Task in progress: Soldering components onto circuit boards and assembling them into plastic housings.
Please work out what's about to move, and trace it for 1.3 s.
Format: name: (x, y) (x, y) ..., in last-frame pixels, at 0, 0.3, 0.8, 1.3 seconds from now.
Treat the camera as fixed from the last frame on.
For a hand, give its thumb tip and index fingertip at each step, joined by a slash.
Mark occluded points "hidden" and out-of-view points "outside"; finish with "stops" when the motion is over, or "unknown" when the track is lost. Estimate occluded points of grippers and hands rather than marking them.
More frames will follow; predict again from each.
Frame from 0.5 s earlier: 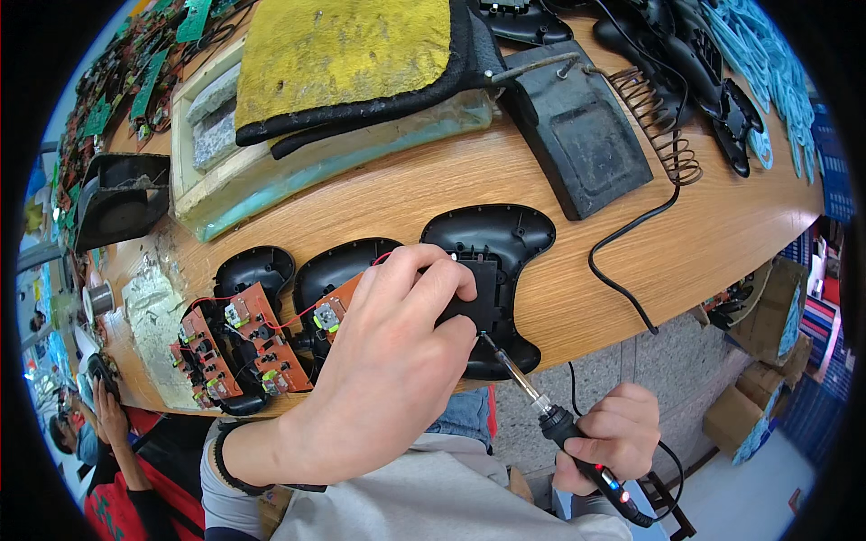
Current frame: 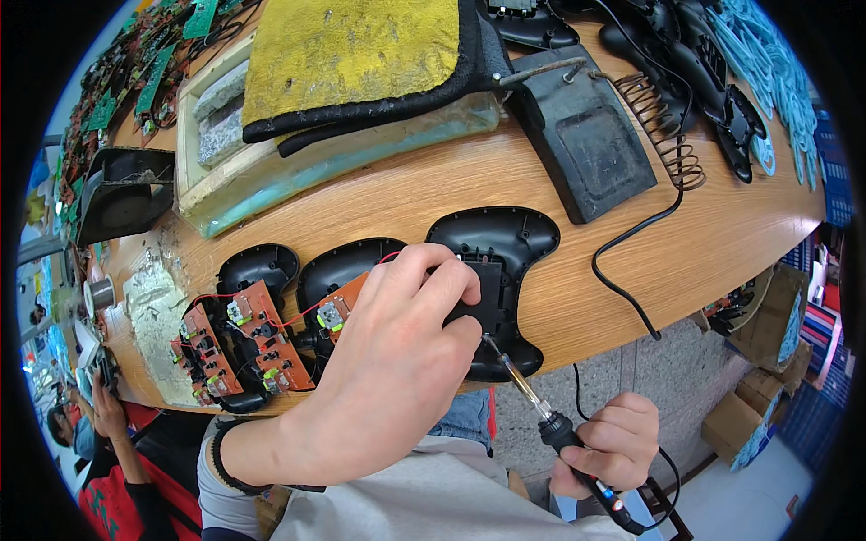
black-handled soldering iron: (559, 433) (621, 415) (623, 322) (647, 288)
left hand: (454, 354)/(455, 347) (455, 354)/(455, 344) (471, 344)/(463, 335) (464, 348)/(440, 318)
right hand: (552, 450)/(571, 452) (609, 454)/(644, 432) (601, 370)/(638, 339) (645, 309)/(654, 281)

